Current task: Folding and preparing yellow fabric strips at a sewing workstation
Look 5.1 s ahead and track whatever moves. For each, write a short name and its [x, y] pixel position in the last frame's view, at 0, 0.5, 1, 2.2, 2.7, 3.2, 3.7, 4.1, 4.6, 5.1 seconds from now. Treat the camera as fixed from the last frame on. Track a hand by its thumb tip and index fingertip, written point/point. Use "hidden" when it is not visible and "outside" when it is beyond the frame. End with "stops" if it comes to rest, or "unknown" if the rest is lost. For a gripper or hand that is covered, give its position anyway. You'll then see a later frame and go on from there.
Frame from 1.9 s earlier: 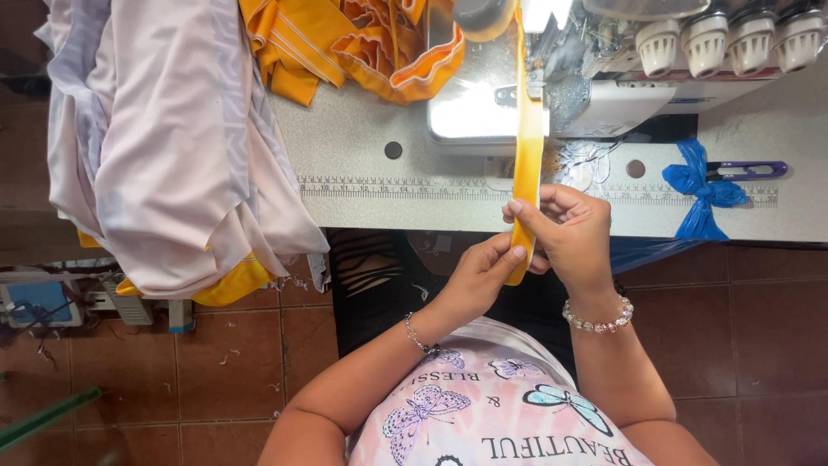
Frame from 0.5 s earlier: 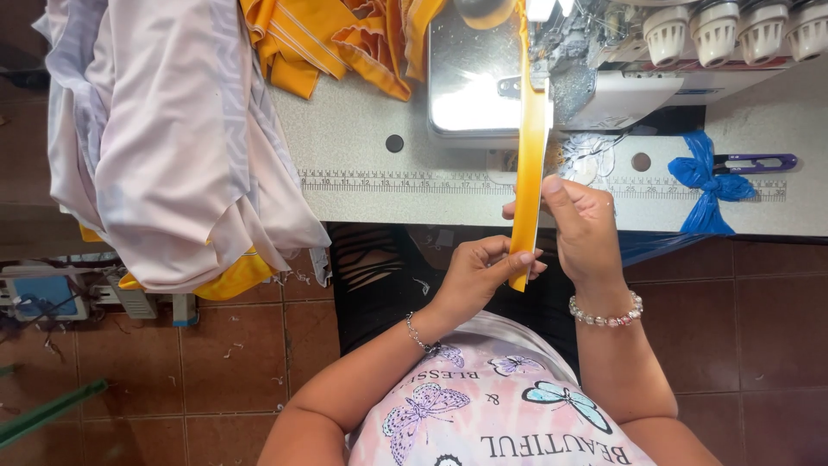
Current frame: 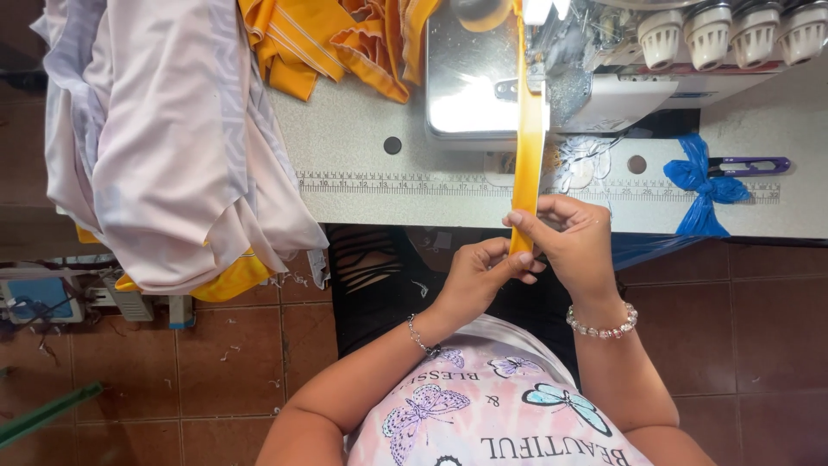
yellow fabric strip: [528, 158] [522, 85] outside hidden hidden hidden hidden hidden hidden hidden
yellow fabric strip: hidden hidden hidden [471, 231] [472, 236] [470, 214] [488, 244] [500, 274] [506, 214] [523, 209]
left hand: [536, 254]/[542, 259] [549, 210]/[553, 151] [410, 109]/[414, 61] [417, 204]/[420, 168] [477, 242]/[485, 244] [500, 250]/[501, 229] [497, 233]/[490, 210] [516, 275]/[515, 251] [510, 193]/[506, 170] [527, 191]/[530, 178]
right hand: [507, 214]/[512, 213] [511, 191]/[517, 183] [534, 184]/[530, 174] [521, 248]/[511, 247] [502, 261]/[499, 229] [500, 242]/[501, 241] [472, 290]/[467, 273] [474, 312]/[476, 293] [494, 228]/[496, 230] [503, 213]/[510, 224]

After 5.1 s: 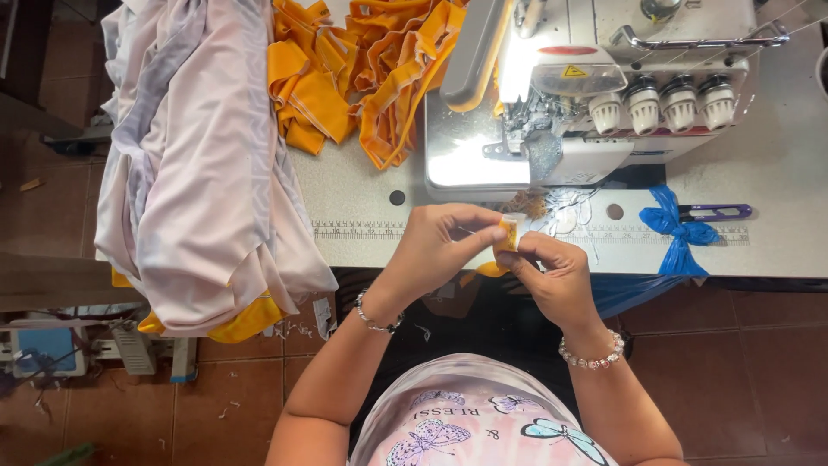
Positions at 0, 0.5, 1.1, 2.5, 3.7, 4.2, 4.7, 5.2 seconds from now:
yellow fabric strip: [505, 246] [504, 236] [510, 219] [509, 218] [511, 213] stops
left hand: [505, 230]/[507, 220] [504, 206]/[504, 190] [515, 159]/[509, 131] [504, 276]/[514, 276] [511, 271]/[516, 273] [510, 272]/[518, 274] [512, 271]/[524, 275] [514, 271]/[526, 271]
right hand: [489, 250]/[496, 260] [486, 255]/[495, 265] [496, 241]/[495, 241] [546, 224]/[509, 235] [496, 241]/[497, 239] [507, 227]/[502, 235] [495, 249]/[496, 248] [493, 240]/[496, 241]

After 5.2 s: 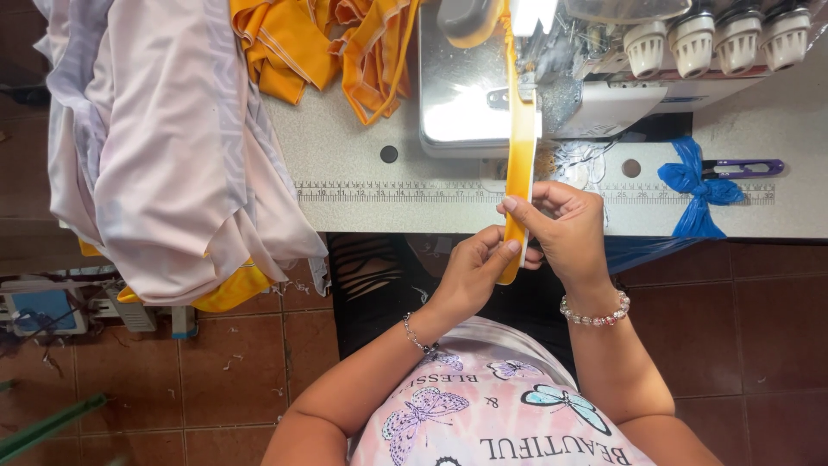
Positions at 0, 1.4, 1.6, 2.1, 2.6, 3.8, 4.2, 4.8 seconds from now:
yellow fabric strip: [520, 168] [522, 167] [522, 169] [520, 169] [520, 156] outside outside hidden
yellow fabric strip: hidden hidden hidden hidden hidden [275, 28] [291, 47] [498, 240]
left hand: [522, 238]/[534, 237] [526, 243]/[530, 240] [524, 245]/[517, 234] [520, 243]/[525, 239] [520, 229]/[527, 228] [322, 87]/[313, 48] [224, 38]/[240, 18] [451, 224]/[433, 181]
right hand: [499, 204]/[503, 204] [504, 202]/[508, 203] [505, 200]/[509, 198] [506, 207]/[508, 204] [525, 186]/[520, 193] [549, 191]/[551, 175] [495, 218]/[490, 188] [509, 280]/[522, 263]

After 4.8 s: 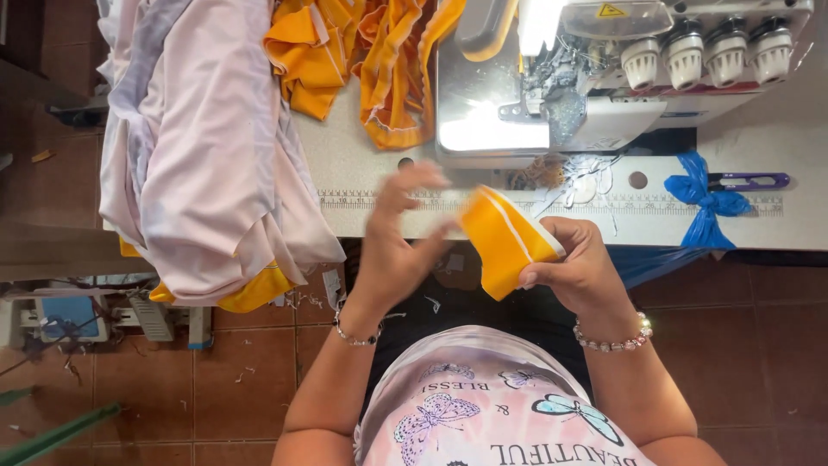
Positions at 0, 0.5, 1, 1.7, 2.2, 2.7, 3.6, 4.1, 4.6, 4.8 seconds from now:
yellow fabric strip: [505, 239] [511, 246] [488, 246] [493, 248] [524, 221] [535, 184] [528, 179] [529, 177] [524, 182] [526, 183]
left hand: [460, 219]/[445, 181] [500, 255]/[494, 251] [480, 238]/[478, 224] [512, 233]/[509, 222] [518, 177]/[524, 169] [532, 123]/[527, 97] [526, 243]/[525, 225] [524, 235]/[535, 235] [519, 237]/[535, 239] [528, 242]/[541, 243]
right hand: [515, 276]/[527, 261] [534, 248]/[527, 253] [502, 244]/[506, 243] [508, 236]/[502, 240] [523, 223]/[514, 238] [526, 189]/[517, 192] [528, 184]/[519, 180] [514, 188]/[520, 181] [554, 182]/[520, 187] [515, 215]/[510, 210]

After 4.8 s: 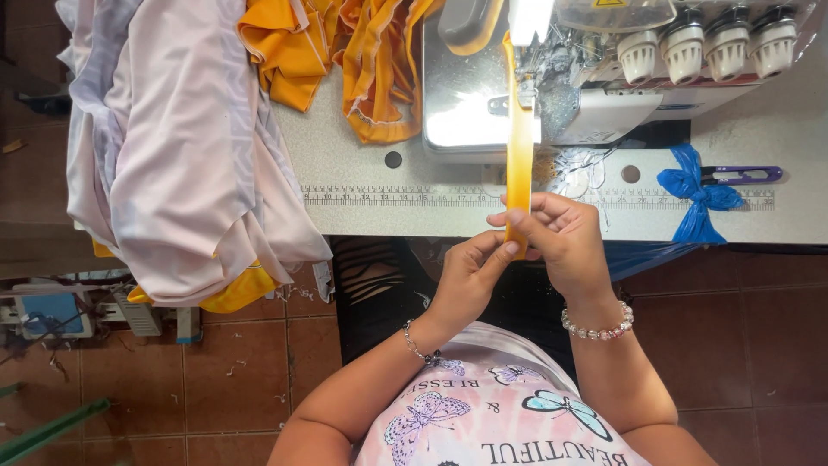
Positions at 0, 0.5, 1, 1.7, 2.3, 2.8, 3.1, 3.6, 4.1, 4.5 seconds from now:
left hand: [521, 241]/[535, 241] [523, 240]/[525, 231] [517, 238]/[528, 239] [522, 244]/[516, 231] [526, 248]/[526, 239] [525, 244]/[523, 241] [525, 246]/[524, 239] [522, 242]/[522, 238] [531, 258]/[529, 246] [525, 243]/[528, 242]
right hand: [508, 212]/[503, 206] [501, 200]/[503, 196] [551, 182]/[510, 197] [501, 196]/[506, 194] [499, 204]/[501, 202] [516, 190]/[508, 197] [499, 206]/[502, 205] [531, 184]/[512, 196] [509, 211]/[508, 215] [509, 196]/[518, 187]

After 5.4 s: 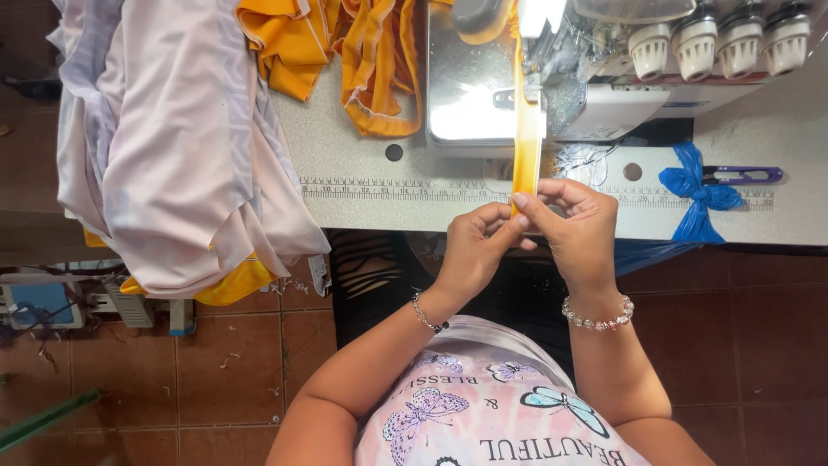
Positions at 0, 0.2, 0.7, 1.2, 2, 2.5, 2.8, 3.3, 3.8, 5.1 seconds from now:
yellow fabric strip: [527, 153] [531, 136] [524, 95] outside hidden hidden hidden hidden hidden hidden
yellow fabric strip: hidden hidden hidden [279, 6] [400, 227] [468, 251] [474, 243] [482, 258] [480, 239] [535, 184]
left hand: [530, 216]/[535, 220] [533, 213]/[526, 190] [532, 199]/[538, 154] outside [261, 188]/[265, 161] [493, 288]/[485, 266] [491, 273]/[486, 241] [487, 262]/[479, 250] [492, 218]/[473, 198] [538, 142]/[525, 105]
right hand: [516, 193]/[524, 188] [519, 193]/[529, 179] [542, 163]/[542, 154] [529, 201]/[526, 188] [492, 274]/[486, 254] [499, 274]/[486, 235] [502, 283]/[485, 216] [480, 286]/[474, 224] [476, 252]/[479, 248] [529, 180]/[524, 185]

